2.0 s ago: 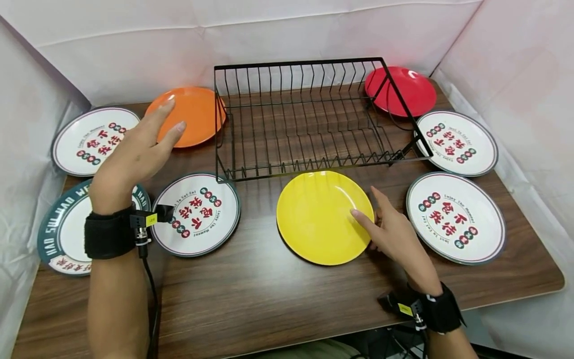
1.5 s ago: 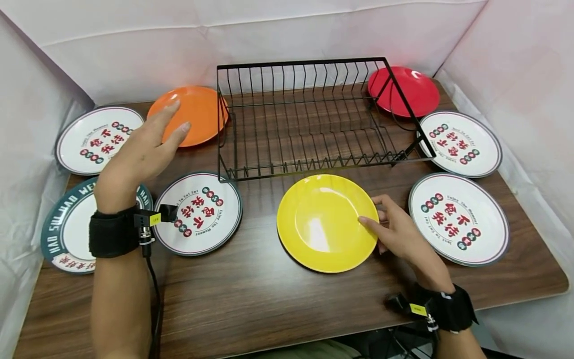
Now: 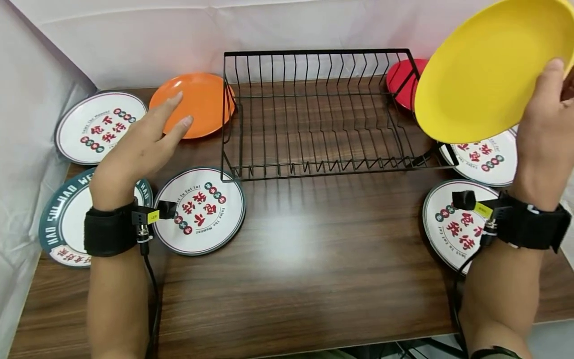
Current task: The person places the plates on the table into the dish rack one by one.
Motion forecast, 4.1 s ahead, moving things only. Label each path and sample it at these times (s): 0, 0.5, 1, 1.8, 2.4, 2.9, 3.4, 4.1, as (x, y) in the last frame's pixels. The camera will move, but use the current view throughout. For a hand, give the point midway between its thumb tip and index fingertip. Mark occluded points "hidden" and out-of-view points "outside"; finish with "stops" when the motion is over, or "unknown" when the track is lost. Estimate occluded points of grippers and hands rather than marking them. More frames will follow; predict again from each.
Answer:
yellow plate: (493, 70) (450, 83) (441, 87) (451, 83) (446, 88) (429, 96) (425, 98) (431, 97)
right hand: (557, 54) (497, 54) (483, 62) (498, 56) (489, 62) (465, 69) (462, 72) (469, 72)

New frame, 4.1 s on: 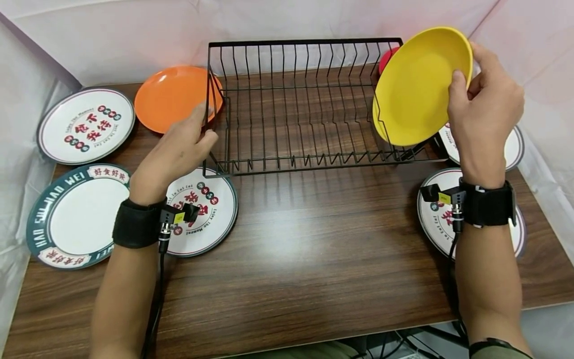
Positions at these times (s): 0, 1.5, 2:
white plate with red characters: (193, 211) (203, 234) hidden
left hand: (217, 126) (211, 191) unknown
right hand: (459, 60) (484, 49) unknown

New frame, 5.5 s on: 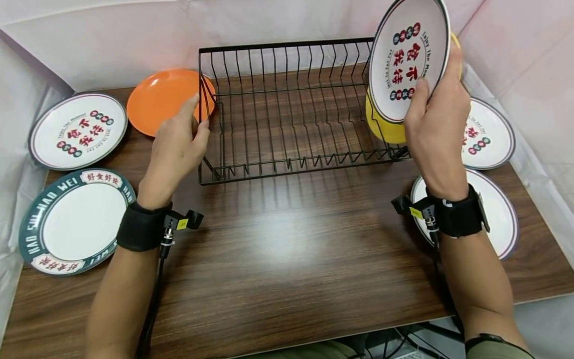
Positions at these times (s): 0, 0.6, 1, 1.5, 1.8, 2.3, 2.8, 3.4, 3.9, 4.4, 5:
white plate with red characters: (409, 57) (403, 69) (392, 82) (383, 94) (381, 98) stops
left hand: (209, 109) (209, 110) (210, 109) (209, 109) (209, 109) (210, 108) (209, 109) (210, 108) (210, 109) (146, 144) (107, 170)
right hand: (431, 62) (421, 71) (410, 77) (403, 85) (400, 88) (399, 89) (400, 90) (395, 87) (394, 83) stops

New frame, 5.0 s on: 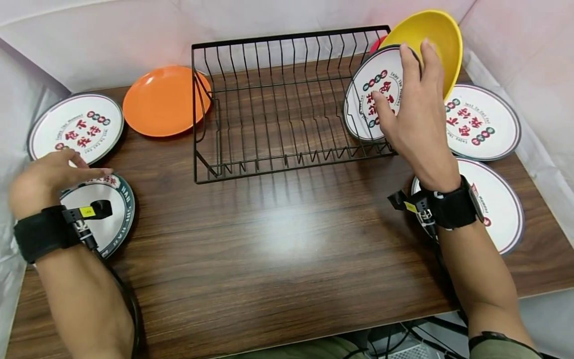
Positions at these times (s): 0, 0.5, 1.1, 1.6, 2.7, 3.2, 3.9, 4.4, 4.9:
white plate with wide teal lettered rim: (79, 219) (80, 217) (82, 215) (89, 217) (116, 202) (152, 176) (252, 108) (319, 74) (389, 47)
left hand: (105, 171) (116, 172) (87, 166) (85, 173) (100, 167) unknown
right hand: (388, 73) (386, 74) (386, 75) (385, 76) (386, 70) (367, 72) (335, 98) (366, 79) (424, 50)

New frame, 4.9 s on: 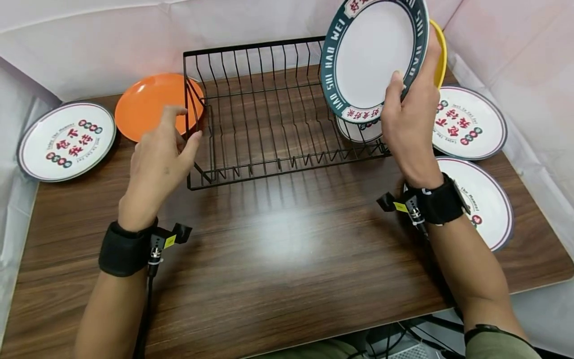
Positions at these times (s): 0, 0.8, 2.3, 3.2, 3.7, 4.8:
white plate with wide teal lettered rim: (375, 52) (376, 59) (364, 87) (361, 91) stops
left hand: (200, 122) (199, 122) (199, 125) (198, 121) (137, 114) (78, 162)
right hand: (409, 55) (405, 66) (386, 80) (374, 76) (367, 79) (368, 73)

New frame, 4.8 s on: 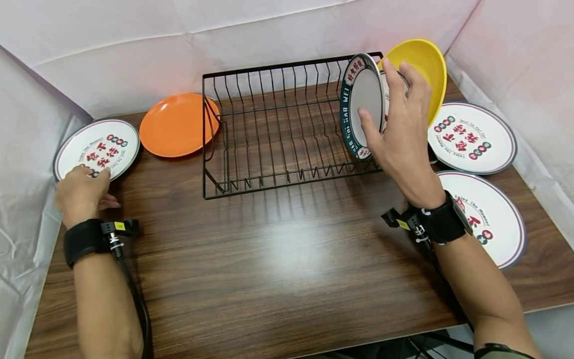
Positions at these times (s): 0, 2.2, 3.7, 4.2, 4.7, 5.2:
white plate with red characters: (97, 155) (110, 68) (349, 81) (357, 87) (362, 98) (357, 114)
left hand: (105, 171) (82, 105) (206, 123) (209, 133) (209, 136) (211, 138)

